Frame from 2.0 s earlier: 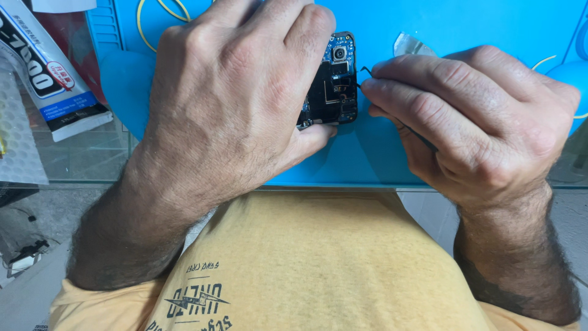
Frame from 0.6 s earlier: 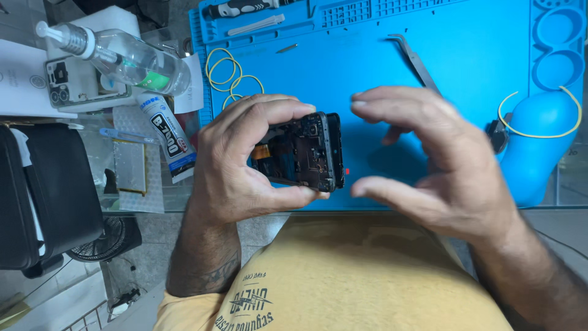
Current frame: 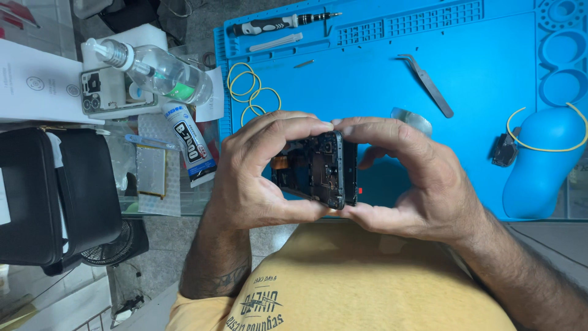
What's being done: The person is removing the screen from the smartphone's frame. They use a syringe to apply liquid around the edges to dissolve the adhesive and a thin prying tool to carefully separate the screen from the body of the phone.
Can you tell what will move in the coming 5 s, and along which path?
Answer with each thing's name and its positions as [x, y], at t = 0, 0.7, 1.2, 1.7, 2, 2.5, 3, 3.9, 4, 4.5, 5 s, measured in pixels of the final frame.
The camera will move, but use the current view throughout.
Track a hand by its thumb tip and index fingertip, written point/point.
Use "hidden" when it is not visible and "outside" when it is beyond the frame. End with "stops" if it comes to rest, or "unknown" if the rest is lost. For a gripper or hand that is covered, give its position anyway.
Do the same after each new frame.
opened black smartphone with loose screen: [312, 170] [319, 182] [305, 181] [308, 177] [310, 171] [310, 174] [311, 179] [316, 140] [326, 139] [325, 138] [322, 137]
curved dark tweezers: [428, 84] [428, 84] [428, 84] [428, 84] [428, 84] [428, 84] [428, 84] [420, 80] [422, 92] [406, 134] [375, 139]
left hand: [329, 197]/[326, 129] [338, 234]/[326, 141] [300, 235]/[300, 135] [300, 232]/[298, 131] [309, 224]/[303, 122] [308, 205]/[309, 119] [320, 192]/[319, 129] [329, 160]/[296, 116] [330, 165]/[299, 116] [307, 148]/[300, 118] [326, 161]/[310, 102]
right hand: [345, 212]/[349, 132] [389, 170]/[352, 166] [359, 164]/[327, 163] [364, 159]/[333, 157] [351, 161]/[336, 141] [350, 158]/[337, 129] [349, 151]/[337, 132] [420, 82]/[436, 76] [421, 97]/[435, 85] [404, 130]/[414, 130] [375, 142]/[384, 135]

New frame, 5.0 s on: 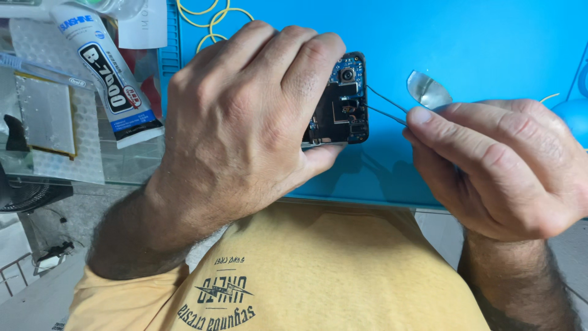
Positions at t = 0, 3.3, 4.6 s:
opened black smartphone with loose screen: [333, 106] [292, 118] [309, 158]
curved dark tweezers: [406, 118] [438, 30] [407, 157]
left hand: [328, 137]/[329, 52] [307, 146]/[312, 56] [320, 200]/[342, 104]
right hand: [409, 123]/[422, 115] [441, 12]/[459, 22] [393, 129]/[388, 118]

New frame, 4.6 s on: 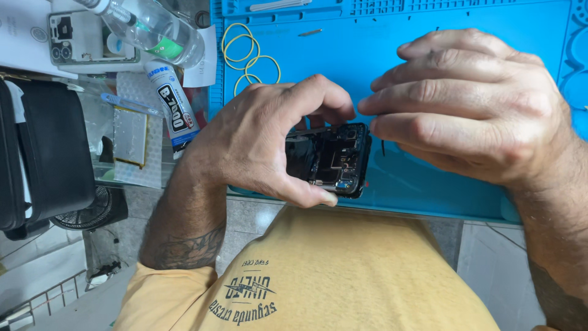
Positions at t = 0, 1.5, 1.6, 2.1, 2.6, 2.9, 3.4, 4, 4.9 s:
opened black smartphone with loose screen: [320, 160] [327, 169] [327, 170] [329, 168] [332, 167] [330, 166] [327, 165] [322, 147] [317, 125]
curved dark tweezers: [382, 143] [429, 130] [434, 131] [451, 133] [452, 132] [452, 130] [459, 117] [436, 60] [478, 61]
left hand: [329, 197]/[346, 116] [323, 195]/[340, 129] [325, 196]/[343, 127] [328, 189]/[342, 128] [337, 186]/[340, 132] [333, 186]/[340, 131] [324, 188]/[339, 127] [329, 170]/[336, 104] [329, 135]/[324, 83]
right hand: [382, 131]/[381, 124] [379, 119]/[367, 122] [382, 117]/[370, 122] [396, 112]/[368, 124] [397, 106]/[376, 127] [398, 112]/[375, 127] [395, 114]/[384, 114] [409, 62]/[410, 55] [436, 70]/[452, 53]

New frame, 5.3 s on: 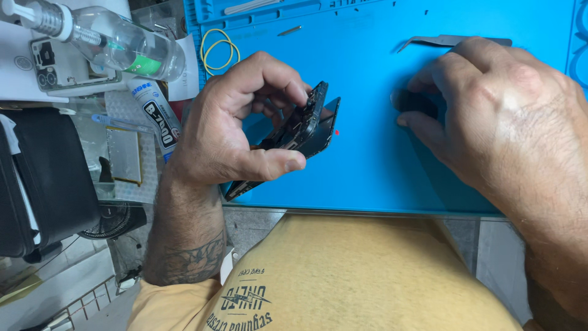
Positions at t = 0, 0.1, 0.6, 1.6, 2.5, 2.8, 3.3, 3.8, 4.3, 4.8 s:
opened black smartphone with loose screen: [289, 140] [287, 141] [284, 152] [295, 154] [302, 156] [304, 154] [308, 152] stops
thin metal prying blade: [413, 103] [413, 107] [339, 115] [340, 114] [354, 116] [354, 115] [355, 113] [352, 115] [362, 123] [362, 135]
left hand: [304, 156]/[299, 99] [303, 157]/[298, 103] [295, 169]/[302, 108] [315, 173]/[313, 114] [322, 175]/[319, 118] [324, 171]/[320, 116] [326, 167]/[324, 115] [331, 169]/[328, 119] [328, 175]/[327, 121] [331, 174]/[327, 119]
right hand: [407, 120]/[430, 88] [409, 117]/[431, 91] [360, 90]/[362, 111] [353, 100]/[364, 115] [371, 98]/[381, 129] [370, 99]/[378, 123] [369, 101]/[382, 118] [376, 100]/[367, 111] [394, 105]/[369, 128] [370, 123]/[368, 133]

